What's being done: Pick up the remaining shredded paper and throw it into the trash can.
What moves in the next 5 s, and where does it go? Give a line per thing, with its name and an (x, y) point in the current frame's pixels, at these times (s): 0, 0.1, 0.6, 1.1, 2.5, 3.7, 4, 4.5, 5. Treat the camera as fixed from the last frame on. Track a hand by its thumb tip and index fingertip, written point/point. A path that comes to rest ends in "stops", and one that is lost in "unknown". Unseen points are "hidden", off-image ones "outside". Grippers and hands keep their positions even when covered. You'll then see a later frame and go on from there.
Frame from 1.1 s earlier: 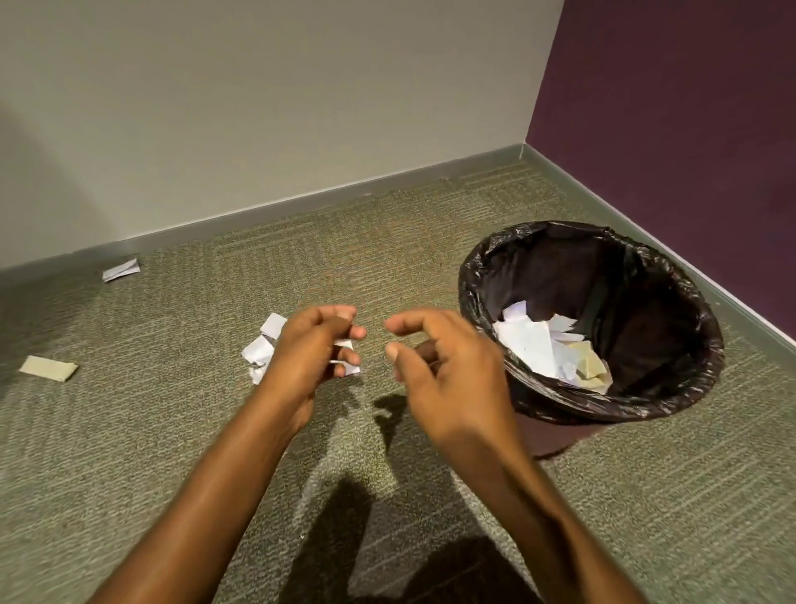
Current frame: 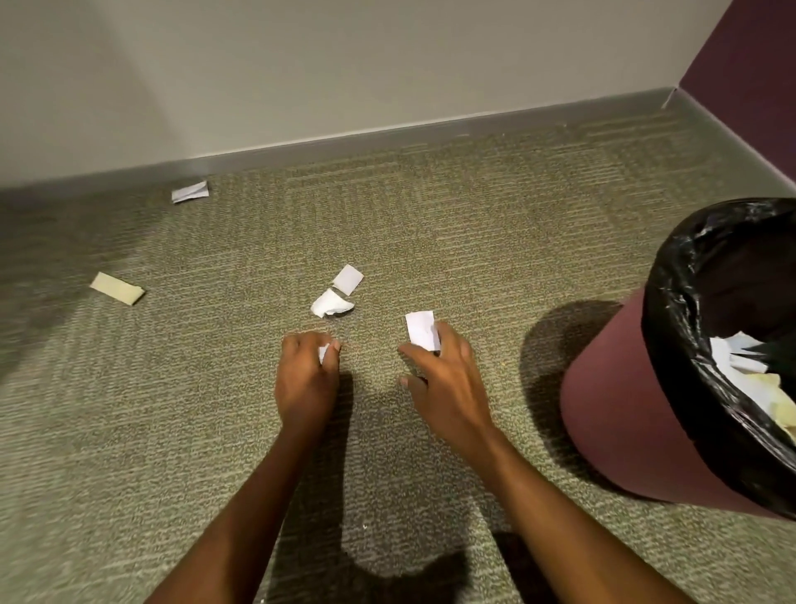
crumpled white paper scrap: (331, 304) (331, 304) (331, 304) (359, 301) (451, 352) hidden hidden hidden hidden
square white paper scrap: (348, 279) (348, 279) (348, 279) (348, 279) (487, 301) hidden hidden hidden hidden
rectangular white paper scrap: (423, 331) (423, 331) (420, 326) (418, 332) (511, 304) hidden hidden hidden hidden
left hand: (336, 344)/(331, 345) (330, 344)/(326, 348) (321, 300)/(308, 288) (351, 286)/(336, 286) (490, 303)/(495, 307) outside outside (471, 226)/(496, 205) (209, 303)/(208, 291)
right hand: (412, 382)/(407, 350) (397, 374)/(404, 338) (433, 349)/(417, 328) (424, 351)/(419, 335) (510, 346)/(511, 329) outside outside (522, 146)/(512, 147) (248, 284)/(248, 284)

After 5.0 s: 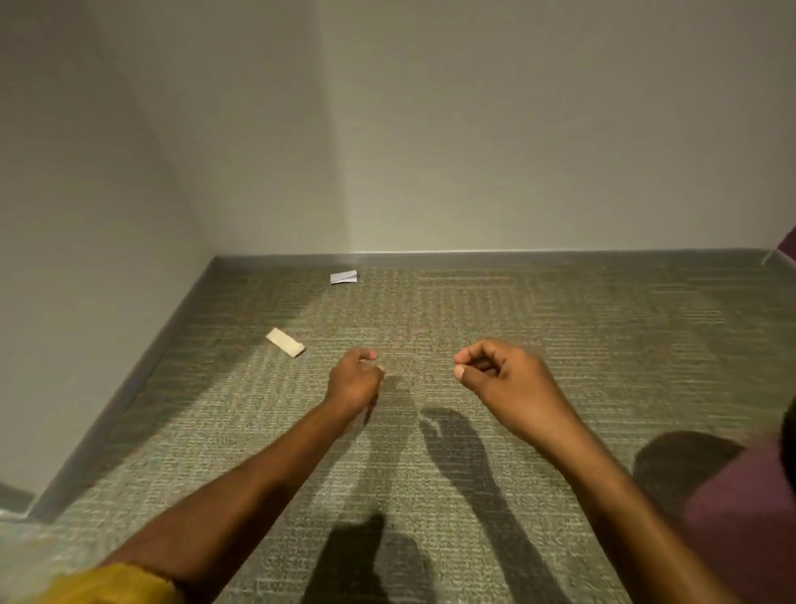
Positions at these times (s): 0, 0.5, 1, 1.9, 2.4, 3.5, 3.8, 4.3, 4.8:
pale yellow paper strip: (285, 342) (285, 342) (282, 343) (284, 346) (284, 344) (450, 372) (532, 349) (779, 291) outside
folded white paper strip: (343, 276) (343, 276) (343, 276) (343, 276) (330, 301) (477, 379) (549, 342) outside outside
left hand: (378, 370)/(377, 360) (313, 353)/(286, 336) (294, 352)/(289, 355) (295, 352)/(289, 356) (296, 348)/(289, 354) (438, 342)/(438, 350) (532, 327)/(531, 324) outside outside
right hand: (457, 367)/(457, 367) (394, 399)/(393, 398) (352, 365)/(358, 344) (313, 313)/(320, 273) (330, 303)/(331, 293) (477, 374)/(480, 371) (545, 349)/(537, 333) outside outside

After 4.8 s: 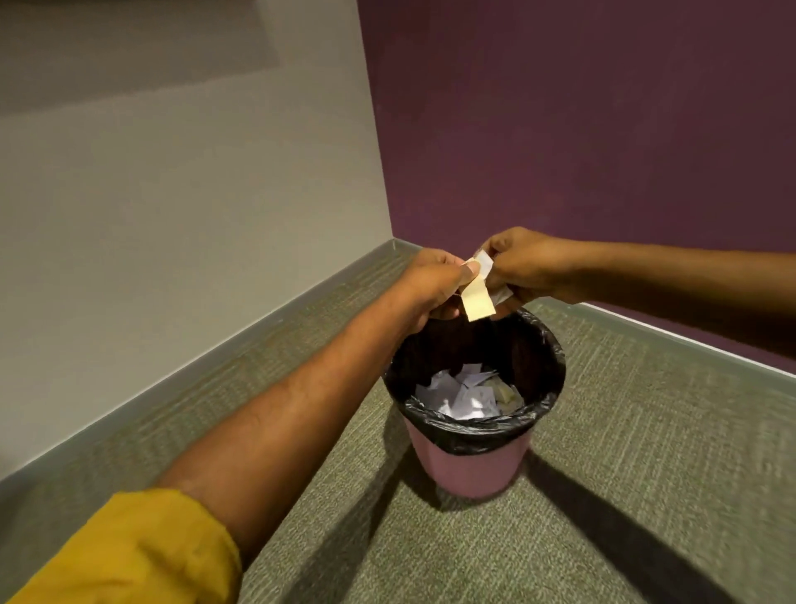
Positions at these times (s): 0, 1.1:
left hand: (474, 263)/(471, 274) (443, 300)/(445, 302)
right hand: (481, 287)/(472, 274) (464, 295)/(460, 285)

